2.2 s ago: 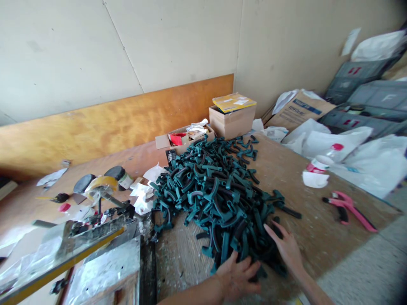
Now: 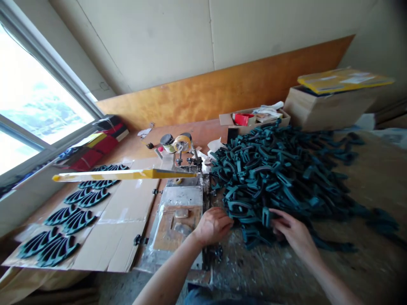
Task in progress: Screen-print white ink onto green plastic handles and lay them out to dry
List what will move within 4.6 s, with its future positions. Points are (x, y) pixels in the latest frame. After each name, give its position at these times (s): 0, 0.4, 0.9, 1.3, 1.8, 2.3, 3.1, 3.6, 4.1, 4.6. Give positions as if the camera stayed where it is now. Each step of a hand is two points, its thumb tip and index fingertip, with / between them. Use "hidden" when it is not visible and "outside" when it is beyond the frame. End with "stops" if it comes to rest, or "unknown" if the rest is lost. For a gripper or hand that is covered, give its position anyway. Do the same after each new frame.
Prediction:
screen-printing frame with green mesh and yellow edge: (130, 175) (130, 175) (130, 175) (188, 188) (185, 223) (182, 225) (170, 226) (150, 170) (140, 172) (140, 172)
small ink squeegee: (167, 164) (167, 164) (167, 164) (167, 164) (167, 199) (164, 215) (165, 201) hidden hidden hidden
green plastic handle: (267, 218) (184, 217) (169, 221) (172, 220) hidden hidden hidden (173, 220) (133, 222) (115, 239)
left hand: (229, 225)/(231, 226) (128, 219)/(131, 217) (105, 185)/(114, 185) (99, 189)/(117, 194) (141, 225)/(145, 215) (141, 225)/(146, 217) (135, 224)/(142, 216) (100, 180)/(116, 180) (136, 226)/(143, 230) (125, 217)/(127, 221)
right hand: (270, 220)/(265, 211) (190, 221)/(189, 214) (175, 224)/(170, 217) (174, 227)/(177, 211) (172, 203)/(171, 197) (173, 218)/(171, 220) (164, 208)/(160, 199) (183, 214)/(189, 214) (186, 219)/(184, 216) (194, 214)/(190, 208)

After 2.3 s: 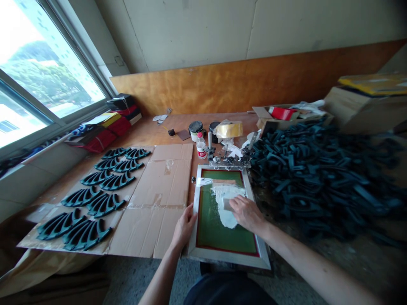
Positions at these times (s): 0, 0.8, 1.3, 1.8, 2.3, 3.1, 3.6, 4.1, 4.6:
screen-printing frame with green mesh and yellow edge: (226, 215) (226, 216) (239, 153) (235, 153) (235, 153) (233, 209) (226, 214) (227, 215) (241, 173)
small ink squeegee: (230, 204) (230, 190) hidden hidden hidden (229, 171) (233, 217) (235, 213) (235, 154)
green plastic handle: hidden hidden (234, 210) (186, 209) (169, 226) (168, 224) (167, 223) (167, 223) hidden
green plastic handle: hidden hidden hidden hidden (248, 204) hidden hidden hidden (235, 211)
left hand: (195, 213)/(193, 205) (196, 212)/(192, 203) (182, 158)/(190, 161) (191, 213)/(194, 219) (175, 203)/(174, 208) (187, 195)/(194, 195) (196, 212)/(193, 205) (197, 212)/(194, 204) (182, 164)/(191, 166)
right hand: (238, 208)/(233, 210) (230, 197)/(226, 186) (243, 205)/(248, 205) (254, 210)/(249, 206) (258, 206)/(249, 199) (259, 205)/(254, 203) (238, 213)/(236, 220) (235, 213)/(231, 213) (251, 187)/(254, 188)

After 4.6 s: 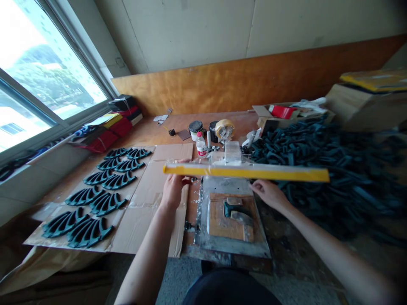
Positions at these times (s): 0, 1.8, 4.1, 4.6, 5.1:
screen-printing frame with green mesh and yellow edge: (238, 171) (229, 212) (233, 150) (233, 150) (229, 209)
left hand: (180, 163)/(189, 165) (188, 200)/(192, 199) unknown

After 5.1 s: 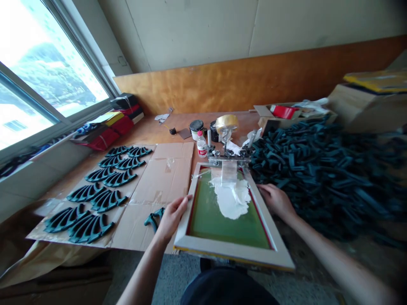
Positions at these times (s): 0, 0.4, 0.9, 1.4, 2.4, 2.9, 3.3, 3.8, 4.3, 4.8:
screen-printing frame with green mesh and yellow edge: (228, 208) (224, 210) (225, 211) (232, 194) (243, 149) (243, 149) (243, 149) (243, 149) (232, 193) (225, 210)
small ink squeegee: (229, 171) (227, 195) (233, 218) (230, 161) (230, 161) (230, 161) (230, 161) (230, 161) (230, 161) (227, 191)
green plastic handle: hidden hidden hidden hidden (137, 237) (144, 231) (144, 229) stops
green plastic handle: hidden hidden hidden hidden hidden hidden (282, 184) (232, 208) hidden hidden
left hand: (186, 198)/(191, 194) (193, 212)/(191, 202) (194, 212)/(192, 204) (180, 179)/(189, 180) (140, 230)/(147, 235) (153, 222)/(147, 237) unknown

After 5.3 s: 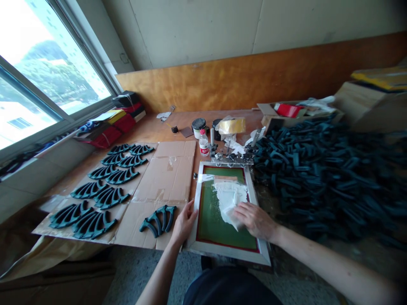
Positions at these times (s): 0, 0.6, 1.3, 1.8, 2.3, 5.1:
screen-printing frame with green mesh and yellow edge: (228, 210) (242, 176) (244, 148) (244, 148) (244, 148) (236, 197)
small ink squeegee: (235, 217) (235, 156) stops
green plastic handle: hidden (237, 207) (185, 217) (139, 235) (140, 231) hidden
left hand: (196, 210)/(193, 202) (178, 165)/(190, 167) (185, 215)/(191, 220) (144, 235)/(149, 239) (162, 225)/(154, 222) (189, 179)/(196, 182)

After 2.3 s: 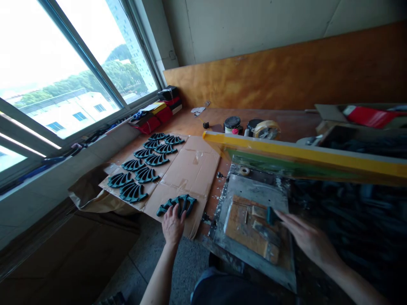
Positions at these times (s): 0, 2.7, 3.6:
screen-printing frame with green mesh and yellow edge: (299, 159) (263, 210) (247, 219)
small ink squeegee: (272, 167) (272, 167) (250, 218)
left hand: (181, 211)/(175, 206) (214, 177)/(220, 182) (214, 204)/(215, 196)

